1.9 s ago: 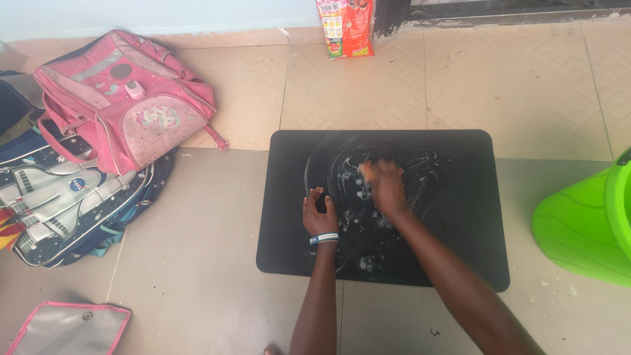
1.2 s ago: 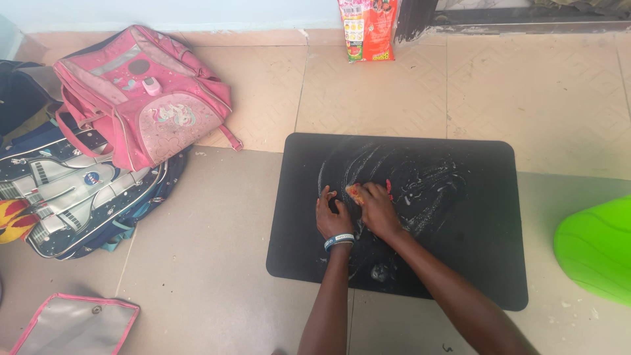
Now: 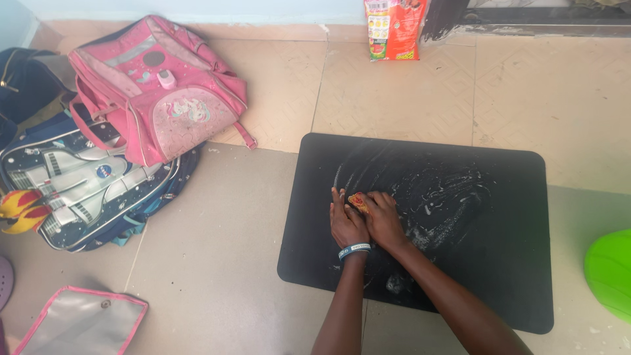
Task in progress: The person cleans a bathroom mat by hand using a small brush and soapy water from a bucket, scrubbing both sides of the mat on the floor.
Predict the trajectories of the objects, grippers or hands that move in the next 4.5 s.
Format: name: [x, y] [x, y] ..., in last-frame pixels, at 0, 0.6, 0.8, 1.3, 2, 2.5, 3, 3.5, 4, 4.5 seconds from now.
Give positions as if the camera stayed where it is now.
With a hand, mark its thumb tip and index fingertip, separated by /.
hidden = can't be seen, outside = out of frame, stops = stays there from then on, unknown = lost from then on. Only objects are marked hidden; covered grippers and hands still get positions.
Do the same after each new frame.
small orange scrubbing brush: [365, 202] [356, 183] [365, 204] [363, 175] [372, 187] [379, 190] [382, 246] [392, 248] [405, 205] [421, 206]
left hand: [346, 204]/[332, 186] [337, 196]/[322, 181] [337, 188]/[327, 172] [337, 185]/[327, 171] [334, 183]/[319, 173] [366, 186]/[320, 171] [366, 185]/[322, 171] [367, 185]/[321, 172] [369, 189]/[324, 178] [403, 203]/[347, 181]
right hand: [367, 209]/[360, 193] [361, 188]/[350, 176] [363, 210]/[355, 197] [369, 182]/[359, 168] [379, 197]/[370, 184] [385, 197]/[374, 184] [391, 249]/[374, 236] [396, 262]/[383, 245] [412, 215]/[404, 199] [425, 213]/[421, 197]

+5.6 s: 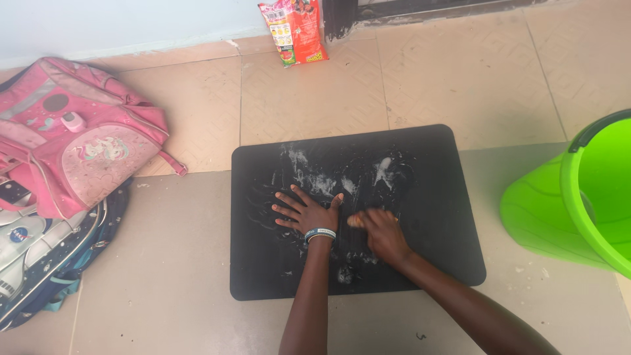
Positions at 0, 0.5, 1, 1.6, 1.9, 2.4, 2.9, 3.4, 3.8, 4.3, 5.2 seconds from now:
small orange scrubbing brush: [367, 220] [355, 217] [341, 166] [341, 204] [341, 203] [343, 204] [343, 204] [363, 176] [365, 210] [379, 236] [385, 203]
left hand: [340, 194]/[288, 187] [322, 195]/[300, 183] [318, 196]/[304, 184] [322, 191]/[309, 181] [322, 190]/[309, 182] [322, 192]/[310, 181] [322, 193]/[310, 181] [326, 191]/[309, 181] [332, 191]/[307, 181] [356, 193]/[307, 177] [358, 194]/[308, 179]
right hand: [370, 225]/[359, 211] [356, 226]/[344, 213] [343, 172]/[339, 161] [340, 210]/[340, 196] [339, 209]/[340, 196] [339, 210]/[340, 195] [340, 210]/[341, 195] [360, 183]/[358, 171] [372, 216]/[362, 202] [385, 244]/[372, 229] [384, 209]/[380, 197]

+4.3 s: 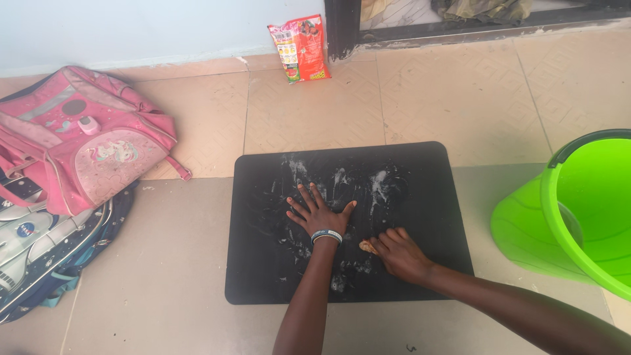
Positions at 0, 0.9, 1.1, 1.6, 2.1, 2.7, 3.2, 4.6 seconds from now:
small orange scrubbing brush: [378, 245] [384, 213] [385, 268] [377, 246] [373, 273] [347, 271] [369, 291] [328, 286]
left hand: [356, 202]/[309, 185] [358, 203]/[310, 188] [360, 204]/[311, 187] [364, 218]/[324, 188] [359, 255]/[348, 208] [357, 246]/[351, 205] [368, 266]/[349, 206] [316, 246]/[280, 202]
right hand: [383, 253]/[371, 238] [382, 218]/[379, 206] [383, 274]/[375, 261] [377, 253]/[370, 240] [378, 281]/[363, 273] [347, 278]/[341, 261] [369, 299]/[358, 292] [324, 292]/[320, 283]

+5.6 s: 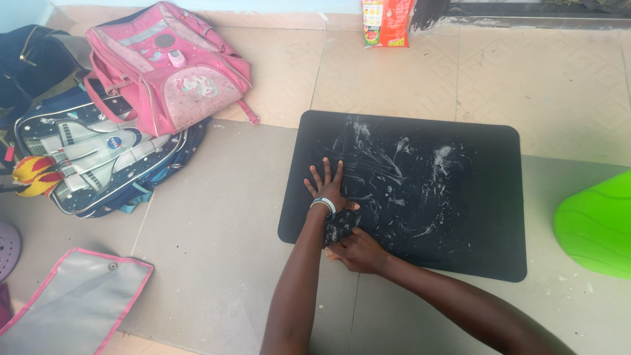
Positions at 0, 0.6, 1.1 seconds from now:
small orange scrubbing brush: [340, 248] [383, 198] [393, 179]
left hand: [360, 211]/[340, 161] [331, 170]/[333, 161] [352, 183]/[338, 167]
right hand: [334, 256]/[331, 247] [373, 202]/[376, 192] [386, 179]/[390, 176]

